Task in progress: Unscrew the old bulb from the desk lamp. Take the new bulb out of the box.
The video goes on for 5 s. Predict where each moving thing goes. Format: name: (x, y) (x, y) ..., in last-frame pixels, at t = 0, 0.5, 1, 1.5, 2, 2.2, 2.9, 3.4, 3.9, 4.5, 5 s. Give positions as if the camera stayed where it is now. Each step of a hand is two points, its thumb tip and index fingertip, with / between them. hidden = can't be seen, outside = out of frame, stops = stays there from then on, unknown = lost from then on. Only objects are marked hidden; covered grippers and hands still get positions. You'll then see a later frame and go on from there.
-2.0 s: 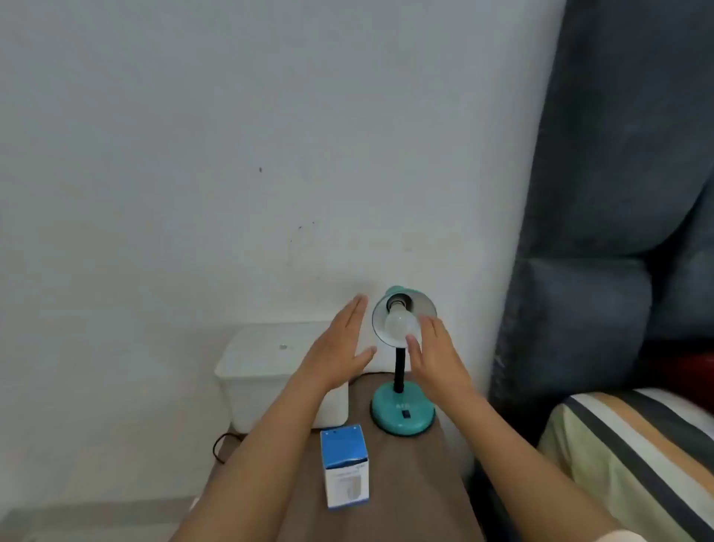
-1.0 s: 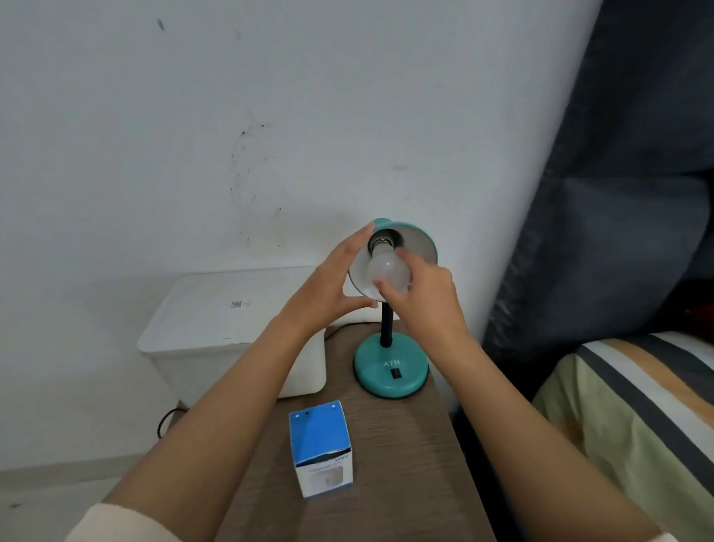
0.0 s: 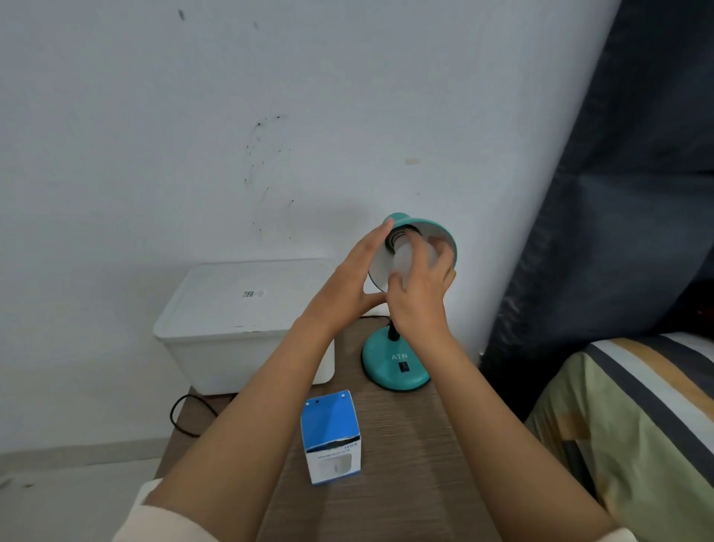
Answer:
white light bulb (old): (409, 255) (407, 256) (407, 258) (415, 270) (430, 429) (426, 469) (377, 498) stops
left hand: (397, 290)/(389, 221) (400, 291)/(390, 220) (399, 293)/(389, 221) (399, 293)/(387, 218) (354, 421)/(328, 367) (350, 454)/(320, 388) (341, 454)/(319, 391) (340, 457)/(305, 382) (339, 455)/(300, 381) (341, 466)/(301, 385) (344, 462)/(301, 384)
right hand: (398, 271)/(404, 228) (391, 266)/(418, 223) (394, 272)/(410, 232) (400, 281)/(418, 244) (410, 435)/(428, 403) (405, 475)/(425, 441) (340, 439)/(333, 404) (335, 406)/(331, 396) (335, 359)/(333, 347) (310, 443)/(307, 433) (313, 445)/(315, 402)

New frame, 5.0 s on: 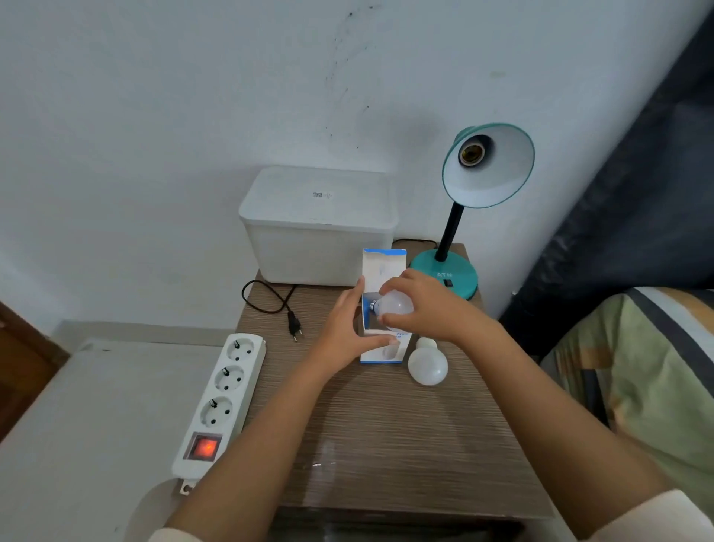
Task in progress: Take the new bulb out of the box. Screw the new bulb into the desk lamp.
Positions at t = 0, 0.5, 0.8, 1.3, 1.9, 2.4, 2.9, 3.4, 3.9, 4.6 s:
white light bulb (new): (393, 305) (420, 313) (422, 318) (434, 302) (429, 297) (418, 316) (418, 316) (441, 313) (497, 224) (475, 170)
left hand: (397, 338)/(361, 277) (396, 339)/(361, 276) (395, 334)/(360, 274) (392, 335)/(358, 273) (393, 337)/(364, 283) (383, 337)/(374, 302) (385, 335)/(374, 299) (390, 332)/(373, 297) (450, 225)/(441, 167) (465, 201)/(476, 118)
right hand: (376, 316)/(377, 287) (405, 331)/(419, 300) (402, 331)/(413, 312) (420, 283)/(428, 282) (404, 274)/(410, 281) (392, 316)/(397, 302) (390, 317)/(397, 302) (414, 313)/(426, 313) (480, 228)/(503, 216) (468, 164)/(489, 166)

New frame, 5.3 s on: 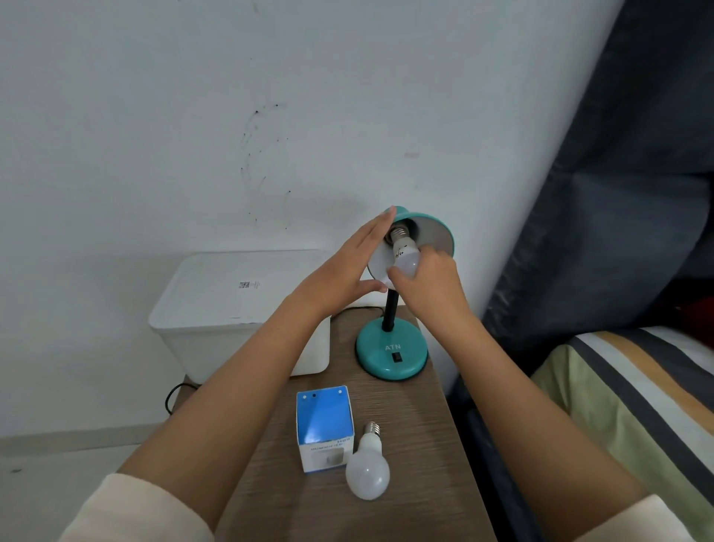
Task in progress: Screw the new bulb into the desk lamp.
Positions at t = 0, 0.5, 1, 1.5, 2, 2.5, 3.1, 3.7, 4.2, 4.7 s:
right hand: (395, 268)/(412, 261) (387, 250)/(412, 245) (388, 255)/(407, 228) (390, 243)/(419, 247) (398, 267)/(415, 226) (385, 257)/(417, 236) (398, 260)/(430, 228) (384, 260)/(422, 242) (407, 239)/(418, 255) (397, 242)/(426, 237)

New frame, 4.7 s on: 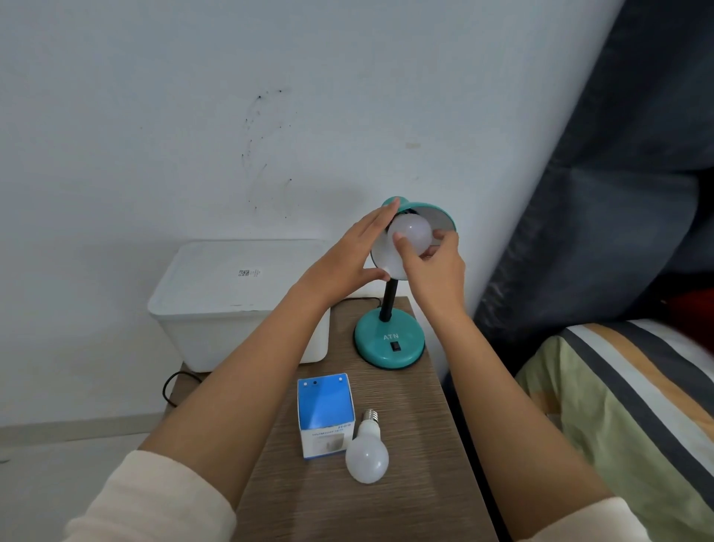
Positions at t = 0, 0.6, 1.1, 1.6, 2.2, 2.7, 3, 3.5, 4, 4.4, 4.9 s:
right hand: (400, 231)/(428, 227) (390, 246)/(424, 228) (388, 247)/(415, 224) (396, 234)/(422, 219) (396, 247)/(431, 213) (397, 239)/(423, 219) (402, 249)/(412, 216) (398, 260)/(416, 221) (401, 230)/(418, 230) (400, 241)/(417, 208) (394, 241)/(422, 220)

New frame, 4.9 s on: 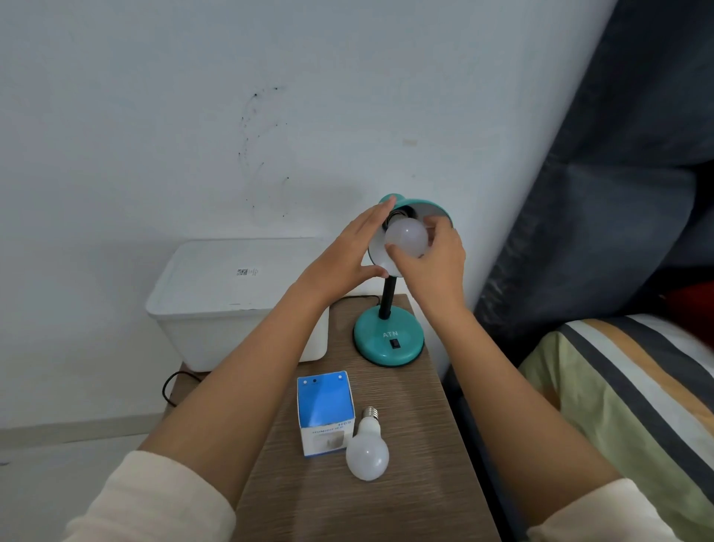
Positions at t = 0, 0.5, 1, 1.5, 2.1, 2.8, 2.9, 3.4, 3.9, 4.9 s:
right hand: (393, 238)/(421, 217) (385, 249)/(419, 230) (397, 235)/(421, 219) (395, 235)/(412, 241) (395, 237)/(423, 226) (385, 248)/(417, 225) (392, 239)/(419, 228) (395, 235)/(416, 237) (386, 249)/(418, 216) (399, 247)/(420, 223)

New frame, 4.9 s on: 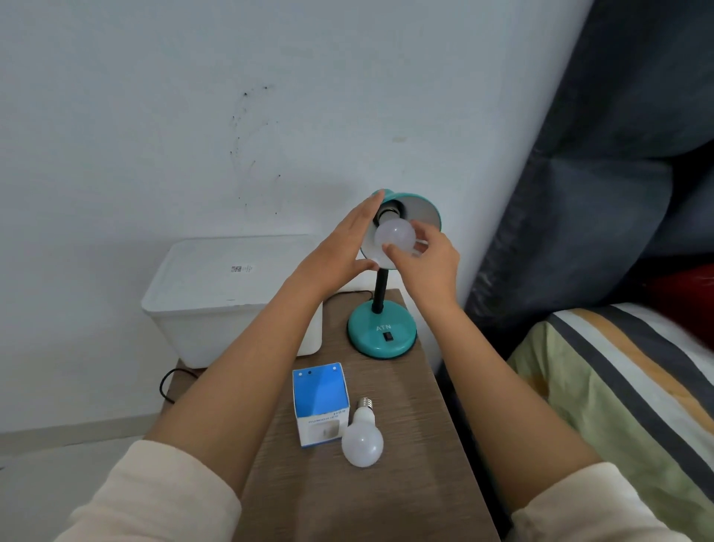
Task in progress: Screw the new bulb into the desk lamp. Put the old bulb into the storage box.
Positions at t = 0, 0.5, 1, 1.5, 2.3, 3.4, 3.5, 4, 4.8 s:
white light bulb (old): (363, 438) (363, 438) (363, 438) (363, 438) (363, 438) (363, 438) (363, 438) (360, 425) (344, 338)
white storage box lid: (235, 272) (235, 272) (243, 272) (240, 261) (247, 523) outside outside outside outside
left hand: (380, 264)/(381, 190) (335, 262)/(323, 231) (194, 276)/(165, 270) (190, 272)/(161, 260) outside/(89, 524) outside outside (179, 345)/(144, 342) (224, 316)/(169, 297)
right hand: (388, 240)/(408, 218) (360, 271)/(365, 260) (301, 272)/(313, 273) (298, 265)/(316, 254) (359, 503)/(372, 451) outside outside/(403, 538) (345, 437)/(374, 411) (326, 353)/(351, 316)

